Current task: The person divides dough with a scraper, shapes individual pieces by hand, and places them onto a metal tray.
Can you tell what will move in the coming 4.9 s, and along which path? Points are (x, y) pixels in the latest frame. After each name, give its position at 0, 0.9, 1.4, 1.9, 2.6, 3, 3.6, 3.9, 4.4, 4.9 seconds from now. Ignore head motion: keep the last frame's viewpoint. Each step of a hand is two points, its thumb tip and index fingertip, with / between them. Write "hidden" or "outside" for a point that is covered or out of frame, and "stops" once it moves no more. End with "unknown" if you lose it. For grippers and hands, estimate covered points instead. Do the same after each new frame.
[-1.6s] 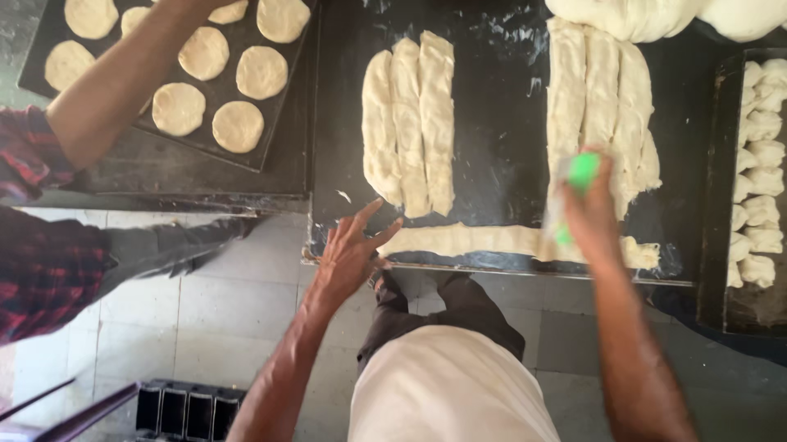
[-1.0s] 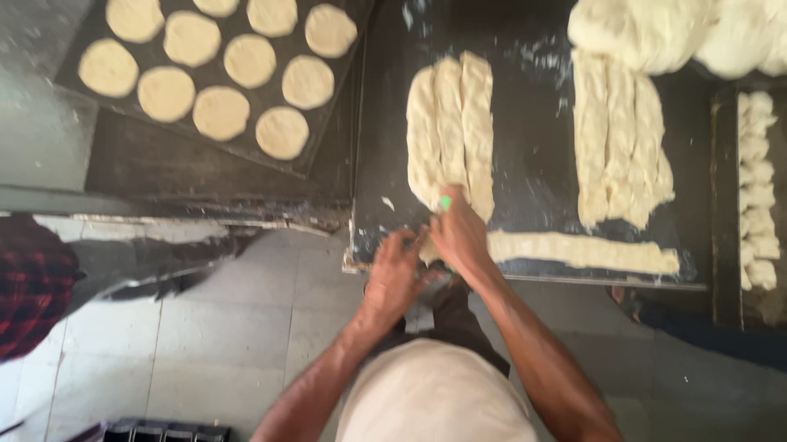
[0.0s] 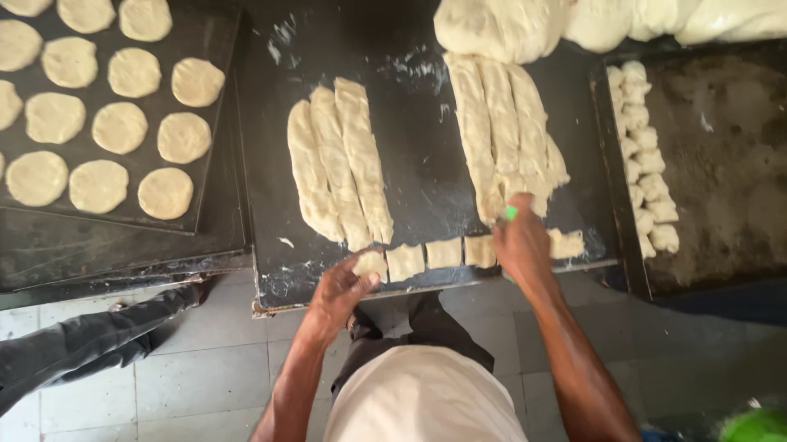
green-handled dough scraper: (509, 219) (548, 119) stops
small dough piece: (369, 265) (432, 248) (433, 229) (407, 219) (401, 216) (466, 230) (781, 293) (658, 248) stops
small dough piece: hidden (531, 240) (531, 240) (531, 240) (531, 240) (531, 240) (531, 240) (504, 239) (399, 240) (356, 233)
small dough piece: hidden (571, 233) (529, 208) (540, 235) stops
left hand: (372, 273)/(375, 249) (439, 246)/(417, 234) (437, 236)/(420, 228) (404, 223)/(411, 206) (403, 223)/(403, 207) (464, 232)/(478, 227) (544, 195)/(558, 180) (503, 259)/(515, 241) (404, 240)/(403, 233) (358, 236)/(349, 227)
right hand: (499, 220)/(517, 197) (584, 160)/(587, 132) (538, 216)/(530, 196) (424, 253)/(410, 225) (435, 295)/(425, 294) (473, 257)/(478, 228) (769, 284)/(760, 273) (583, 259)/(589, 247) (507, 200)/(508, 182) (401, 188)/(401, 181)

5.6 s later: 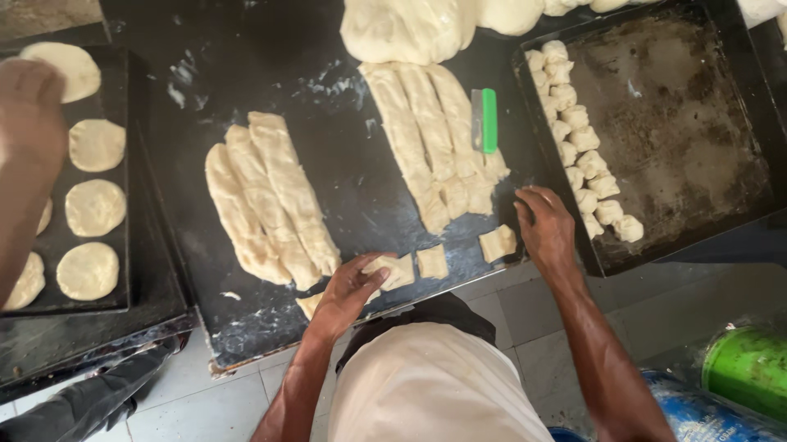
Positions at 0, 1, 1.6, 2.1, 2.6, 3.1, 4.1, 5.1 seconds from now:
small dough piece: (384, 270) (446, 250) (432, 274) (485, 275) (617, 236) stops
small dough piece: (432, 262) (432, 262) (432, 262) (432, 262) (432, 262) (358, 239) (375, 275) (454, 248)
small dough piece: (498, 243) (498, 243) (498, 243) (498, 243) (498, 243) (443, 227) (348, 207) (348, 207)
left hand: (389, 274)/(392, 255) (442, 266)/(446, 241) (426, 297)/(436, 272) (471, 280)/(487, 268) (432, 265)/(435, 244) (341, 236)/(347, 228) (380, 284)/(380, 255) (444, 255)/(462, 243)
right hand: (511, 205)/(513, 191) (460, 258)/(462, 240) (447, 280)/(445, 263) (485, 287)/(486, 272) (636, 267)/(654, 252) (441, 247)/(442, 238) (381, 281)/(378, 262) (456, 270)/(454, 249)

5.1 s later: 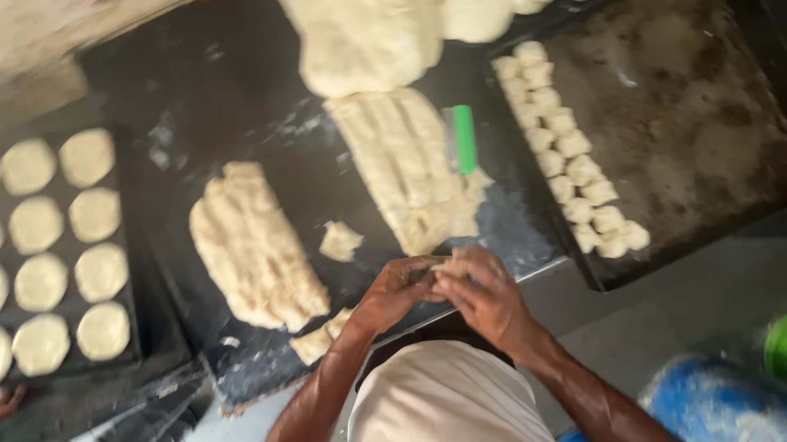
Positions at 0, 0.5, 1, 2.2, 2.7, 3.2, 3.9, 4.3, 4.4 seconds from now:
small dough piece: (440, 268) outside (541, 29) stops
small dough piece: (393, 298) (393, 298) (373, 281) (360, 316) (350, 336) (373, 290) (472, 208) (629, 23) (551, 54)
small dough piece: (341, 323) (341, 323) (341, 323) (341, 323) (341, 323) (341, 323) (341, 323) (350, 311) (353, 307)
left hand: (433, 275)/(451, 260) (384, 241)/(389, 226) (370, 298)/(375, 276) (362, 331)/(360, 302) (349, 339)/(359, 315) (380, 297)/(378, 278) (462, 229)/(473, 209) (360, 248)/(364, 231) (358, 298)/(352, 278)
right hand: (444, 290)/(440, 270) (619, 7)/outside (545, 69)/(545, 59) (380, 309)/(387, 290) (363, 339)/(352, 317) (423, 340)/(407, 326) (478, 208)/(471, 190) (634, 20)/(626, 16) (547, 82)/(579, 52)

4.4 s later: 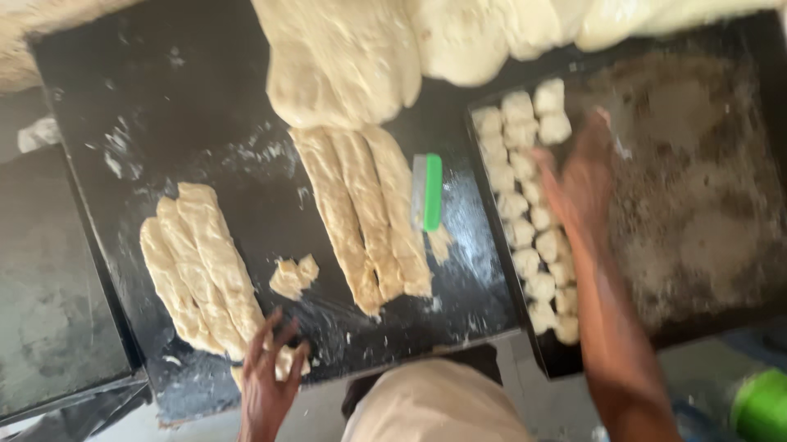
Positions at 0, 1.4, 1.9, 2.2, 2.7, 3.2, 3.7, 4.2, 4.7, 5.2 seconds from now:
small dough piece: (290, 362) (277, 397) (285, 397) (300, 363) (396, 334) (639, 153) (560, 174) (490, 192) stops
small dough piece: (246, 378) (246, 378) (246, 378) (246, 378) (246, 378) (246, 378) (243, 360) (239, 375) (292, 296) (274, 393)
small dough piece: (290, 277) (290, 277) (290, 277) (290, 277) (290, 277) (290, 277) (290, 277) (281, 269) (268, 280) (268, 280)
left hand: (300, 348)/(297, 326) (301, 382)/(318, 352) (302, 401)/(298, 368) (318, 356)/(319, 333) (393, 315)/(414, 299) (312, 289)/(319, 272) (251, 377)/(244, 356) (245, 380)/(234, 346) (306, 289)/(302, 265) (288, 385)/(302, 352)
right hand: (543, 149)/(587, 118) (302, 396)/(297, 376) (322, 377)/(316, 360) (350, 434)/(340, 420) (404, 345)/(392, 326) (606, 160)/(624, 133) (510, 163)/(507, 150) (284, 290)/(279, 273) (319, 333)/(305, 320) (289, 380)/(283, 362)

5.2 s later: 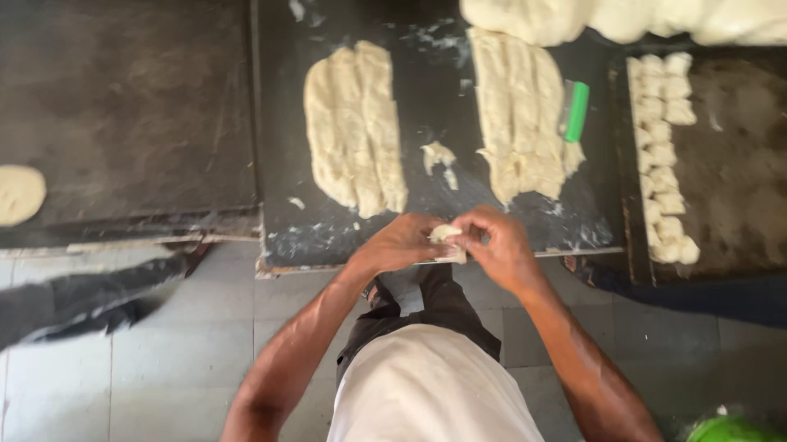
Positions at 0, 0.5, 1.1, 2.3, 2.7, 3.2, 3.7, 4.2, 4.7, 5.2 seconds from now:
long dough strip: (493, 114) (493, 114) (493, 114) (493, 114) (493, 114) (493, 114) (490, 123) (493, 127) (547, 125) (490, 227)
small dough piece: (446, 237) (441, 226) (480, 223) (659, 131) (676, 132) stops
left hand: (440, 247)/(450, 224) (436, 240)/(443, 215) (483, 216)/(489, 202) (416, 223)/(420, 217) (401, 286)/(403, 271) (437, 229)/(453, 217) (414, 300)/(422, 287) (466, 244)/(470, 225) (517, 182)/(474, 124) (417, 256)/(388, 194)
right hand: (452, 235)/(452, 217) (456, 236)/(451, 208) (491, 226)/(493, 204) (641, 116)/(634, 112) (439, 50)/(463, 30) (464, 67)/(476, 27) (461, 53)/(487, 24) (472, 83)/(497, 36) (527, 121)/(536, 56) (598, 236)/(566, 228)

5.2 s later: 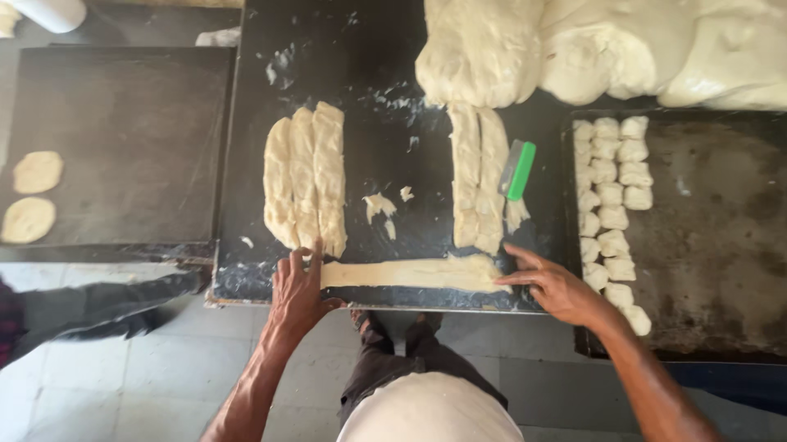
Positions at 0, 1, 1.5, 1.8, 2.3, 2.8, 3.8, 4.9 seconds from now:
green-handled dough scraper: (518, 169) (518, 169) (518, 169) (518, 169) (498, 126) (255, 229) (363, 233) (491, 241)
long dough strip: (412, 274) (407, 286) (362, 274) (358, 276) (363, 266) (338, 276) (338, 276) hidden
small dough piece: hidden hidden hidden hidden hidden hidden (230, 272) (342, 247)
left hand: (347, 297)/(322, 237) (390, 301)/(375, 279) (295, 293)/(288, 267) (264, 299)/(263, 257) (263, 275)/(269, 251) (259, 292)/(228, 245) (240, 280)/(236, 263) (344, 245)/(342, 228)
right hand: (529, 293)/(493, 282) (422, 325)/(462, 266) (259, 338)/(298, 269) (243, 330)/(254, 278) (482, 134)/(510, 105) (253, 242)/(252, 214) (352, 248)/(361, 222) (485, 247)/(503, 226)

